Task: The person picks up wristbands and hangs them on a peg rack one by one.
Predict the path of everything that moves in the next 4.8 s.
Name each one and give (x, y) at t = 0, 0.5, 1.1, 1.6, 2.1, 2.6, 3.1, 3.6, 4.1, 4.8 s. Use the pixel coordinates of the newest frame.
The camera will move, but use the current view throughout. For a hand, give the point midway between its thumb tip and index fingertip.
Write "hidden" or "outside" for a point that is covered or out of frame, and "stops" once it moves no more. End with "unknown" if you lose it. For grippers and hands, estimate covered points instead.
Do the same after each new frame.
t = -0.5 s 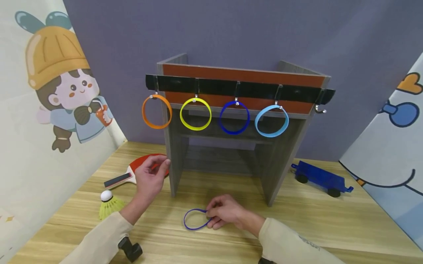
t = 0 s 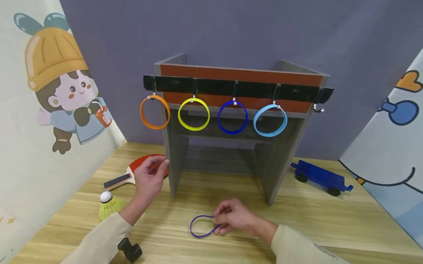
dark blue wristband: (204, 226) (217, 225) (233, 212) (253, 191) (272, 174) (293, 153) (314, 129) (325, 118) (323, 119) (316, 125)
right hand: (215, 222) (231, 223) (251, 211) (275, 195) (297, 179) (319, 160) (338, 139) (348, 131) (342, 132) (326, 138)

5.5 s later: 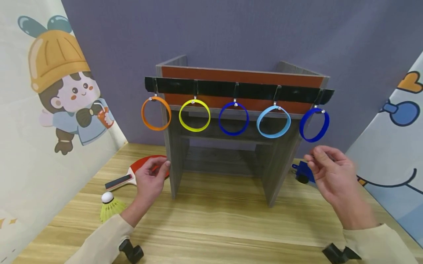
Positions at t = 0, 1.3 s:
left hand: (168, 163) (152, 180)
right hand: (320, 149) (314, 185)

